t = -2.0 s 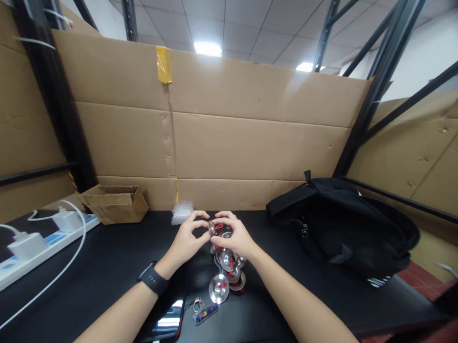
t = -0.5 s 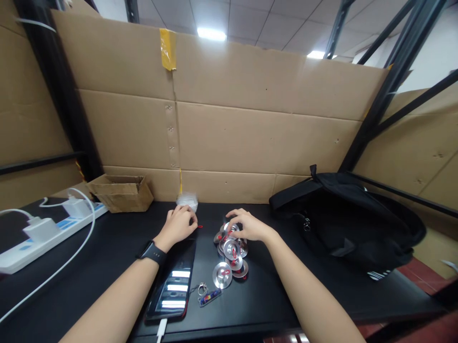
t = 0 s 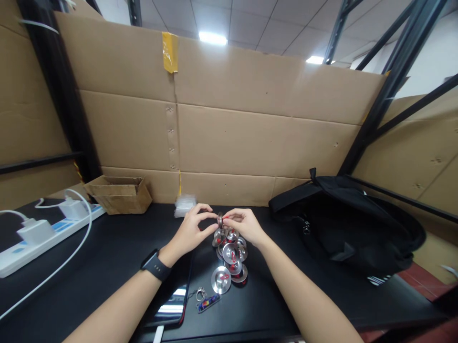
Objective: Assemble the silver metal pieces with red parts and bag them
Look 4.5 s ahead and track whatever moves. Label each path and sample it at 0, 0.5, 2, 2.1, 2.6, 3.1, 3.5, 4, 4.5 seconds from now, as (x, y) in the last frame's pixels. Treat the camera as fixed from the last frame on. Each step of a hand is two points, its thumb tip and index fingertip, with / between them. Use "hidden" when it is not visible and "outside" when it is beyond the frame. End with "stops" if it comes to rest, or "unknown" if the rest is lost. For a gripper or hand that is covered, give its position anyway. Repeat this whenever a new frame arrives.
silver metal disc: (219, 236) (219, 236) (214, 239) (214, 237) (215, 236) (216, 228) (241, 217) (246, 223) (246, 226)
small red pin: hidden hidden (214, 242) (213, 241) (215, 237) (222, 228) (199, 225) hidden hidden
left hand: (216, 224)/(218, 220) (214, 224)/(215, 223) (206, 232)/(206, 233) (210, 239)/(210, 238) (214, 239)/(213, 239) (216, 227)/(215, 227) (196, 224)/(195, 224) (205, 231)/(208, 229) (212, 237)/(213, 238)
right hand: (224, 222)/(223, 219) (216, 238)/(216, 214) (224, 240)/(215, 240) (223, 241)/(215, 240) (221, 238)/(214, 229) (213, 241)/(213, 219) (237, 225)/(236, 213) (245, 229)/(244, 219) (246, 232)/(242, 226)

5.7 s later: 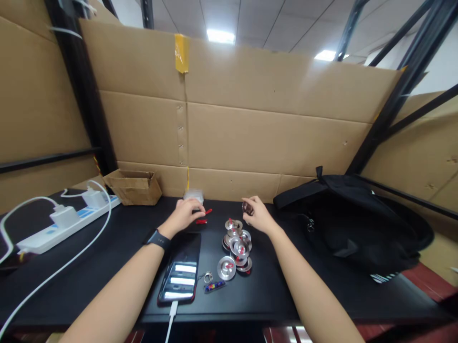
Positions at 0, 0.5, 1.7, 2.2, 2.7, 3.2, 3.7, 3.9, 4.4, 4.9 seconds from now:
silver metal disc: (246, 208) (248, 219) hidden hidden hidden hidden hidden hidden hidden hidden
silver metal disc: (231, 225) (231, 225) (225, 218) (223, 217) (244, 212) (249, 219) hidden hidden hidden hidden
silver metal disc: hidden hidden hidden hidden (236, 227) (236, 227) (236, 228) (235, 226) (236, 223) (234, 217)
small red pin: (208, 212) (203, 221) hidden hidden hidden hidden hidden hidden hidden hidden
small red pin: hidden hidden (229, 214) (224, 216) (205, 218) (205, 221) hidden hidden hidden hidden
small red pin: hidden hidden hidden hidden (235, 228) (235, 228) (235, 229) (235, 227) (236, 223) (235, 218)
left hand: (207, 213)/(205, 214) (201, 223)/(200, 220) (219, 220)/(220, 217) (223, 218)/(221, 219) (202, 218)/(201, 220) (202, 221)/(201, 222) (205, 217)/(204, 219) (206, 217)/(205, 219) (208, 217)/(207, 219) (213, 217)/(213, 219)
right hand: (244, 216)/(240, 201) (250, 226)/(246, 216) (227, 213)/(228, 213) (222, 217)/(223, 217) (241, 220)/(242, 211) (248, 226)/(247, 218) (238, 225)/(230, 224) (238, 226)/(232, 225) (244, 226)/(237, 223) (237, 213)/(234, 214)

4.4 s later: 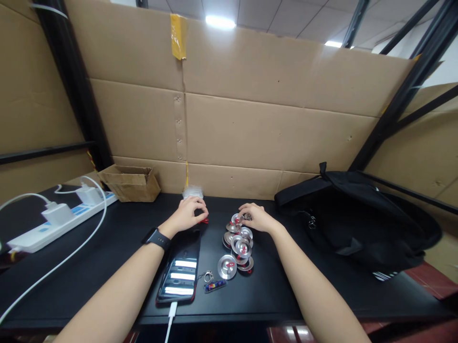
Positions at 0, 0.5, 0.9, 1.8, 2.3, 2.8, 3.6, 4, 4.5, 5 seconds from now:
silver metal disc: (237, 220) (235, 213) (224, 219) (250, 215) hidden hidden hidden hidden hidden hidden
silver metal disc: hidden (230, 223) (230, 223) (230, 223) (228, 223) (228, 214) (221, 215) (239, 209) (251, 216) (250, 216)
small red pin: (237, 220) (236, 214) (227, 222) (205, 218) hidden hidden hidden hidden hidden hidden
small red pin: hidden hidden hidden (229, 225) (230, 219) (230, 212) (226, 214) (209, 209) (204, 217) hidden
left hand: (208, 214)/(207, 216) (213, 214)/(214, 216) (222, 222)/(225, 221) (203, 219)/(202, 219) (204, 217)/(205, 215) (211, 215)/(211, 216) (220, 216)/(221, 217) (206, 208)/(204, 210) (201, 216)/(201, 215) (206, 221)/(206, 218)
right hand: (245, 223)/(238, 220) (238, 210)/(235, 211) (227, 219)/(224, 217) (252, 207)/(251, 213) (229, 220)/(228, 217) (229, 211)/(230, 211) (220, 224)/(221, 210) (232, 219)/(235, 206) (248, 219)/(249, 210) (249, 224)/(247, 214)

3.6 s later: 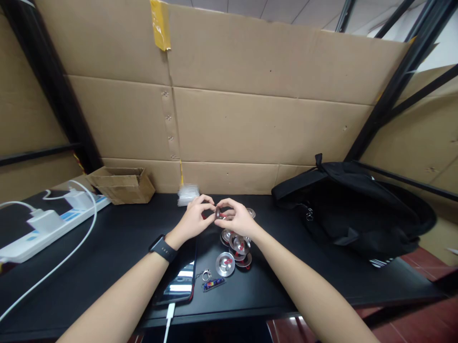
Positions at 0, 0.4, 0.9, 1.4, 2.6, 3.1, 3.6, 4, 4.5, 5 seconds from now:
silver metal disc: (218, 212) (236, 206) (249, 211) (247, 212) hidden hidden hidden hidden hidden hidden
silver metal disc: (228, 222) (228, 222) (228, 222) (228, 222) (225, 221) (227, 219) (219, 218) (218, 214) (216, 209) (216, 207)
small red pin: (223, 212) (205, 207) (201, 216) hidden hidden hidden hidden hidden hidden hidden
small red pin: hidden (228, 223) (228, 223) (228, 223) (227, 222) (230, 220) (220, 217) (223, 214) (222, 209) (222, 209)
left hand: (216, 214)/(217, 215) (202, 207)/(200, 208) (198, 215)/(198, 214) (202, 220)/(203, 217) (204, 223)/(205, 215) (204, 220)/(204, 217) (217, 221)/(219, 221) (219, 215)/(218, 215) (216, 209)/(216, 209) (216, 208)/(215, 208)
right hand: (216, 222)/(217, 208) (229, 216)/(231, 203) (245, 215)/(246, 206) (246, 220)/(245, 210) (234, 221)/(228, 222) (230, 212)/(227, 215) (222, 215)/(219, 215) (221, 211)/(215, 208) (216, 230)/(215, 201) (215, 230)/(215, 206)

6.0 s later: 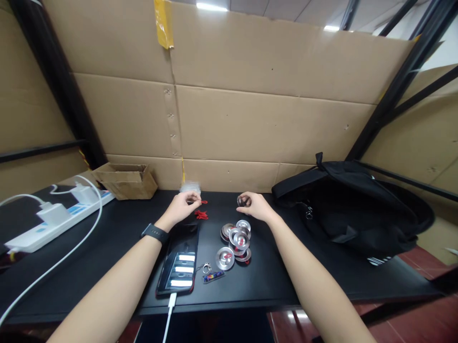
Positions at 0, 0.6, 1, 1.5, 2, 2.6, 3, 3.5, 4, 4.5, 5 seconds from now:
silver metal disc: (242, 201) (248, 208) (247, 209) hidden hidden hidden hidden hidden hidden hidden hidden
silver metal disc: (239, 239) (239, 239) (239, 239) (238, 238) (231, 229) (220, 208) (222, 208) (246, 206) (247, 209) hidden hidden
silver metal disc: hidden hidden hidden hidden hidden (236, 236) (236, 236) (236, 236) (236, 236) (235, 236) (231, 208)
small red pin: (204, 202) (202, 213) (203, 213) hidden hidden hidden hidden hidden hidden hidden hidden
small red pin: hidden hidden (240, 242) (239, 241) (235, 229) (226, 208) (218, 207) (202, 212) (204, 214) hidden hidden
small red pin: hidden hidden hidden hidden hidden (236, 238) (236, 238) (236, 238) (236, 238) (237, 237) (233, 207)
left hand: (201, 202)/(200, 203) (198, 212)/(203, 212) (201, 213)/(203, 214) (208, 212)/(210, 214) (211, 215)/(214, 217) (219, 209)/(219, 209) (213, 206)/(213, 206) (199, 214)/(199, 211) (203, 213)/(203, 213) (214, 216)/(217, 218) (217, 208)/(220, 209)
right hand: (235, 211)/(236, 199) (249, 215)/(249, 205) (246, 216)/(245, 206) (239, 234)/(232, 227) (233, 232)/(231, 228) (222, 215)/(223, 202) (224, 216)/(220, 200) (247, 213)/(245, 205) (248, 214)/(245, 208) (238, 239)/(238, 231) (230, 206)/(236, 208)

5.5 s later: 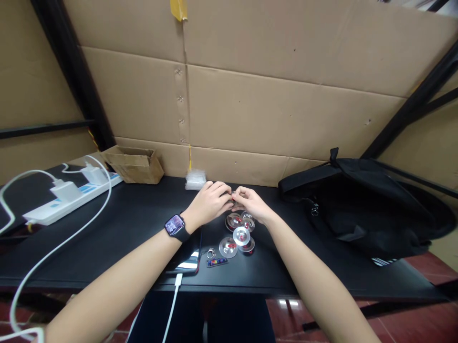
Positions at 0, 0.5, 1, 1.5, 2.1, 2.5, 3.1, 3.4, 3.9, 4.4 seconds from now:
silver metal disc: (233, 197) (230, 199) (229, 202) (231, 202) (241, 197) (252, 202) stops
small red pin: (235, 199) (229, 200) hidden hidden (228, 204) (229, 205) (229, 206) (229, 206) (208, 203) (210, 205)
left hand: (232, 203)/(231, 200) (230, 204)/(229, 203) (228, 207)/(226, 205) (227, 206)/(226, 207) (225, 205)/(227, 207) (225, 206)/(226, 208) (225, 206)/(226, 208) (224, 206)/(226, 208) (204, 202)/(204, 202) (211, 208)/(210, 206)
right hand: (232, 195)/(237, 199) (228, 209)/(233, 202) (228, 212)/(232, 201) (227, 213)/(231, 202) (237, 204)/(242, 197) (249, 203)/(252, 199) (252, 206)/(251, 200) stops

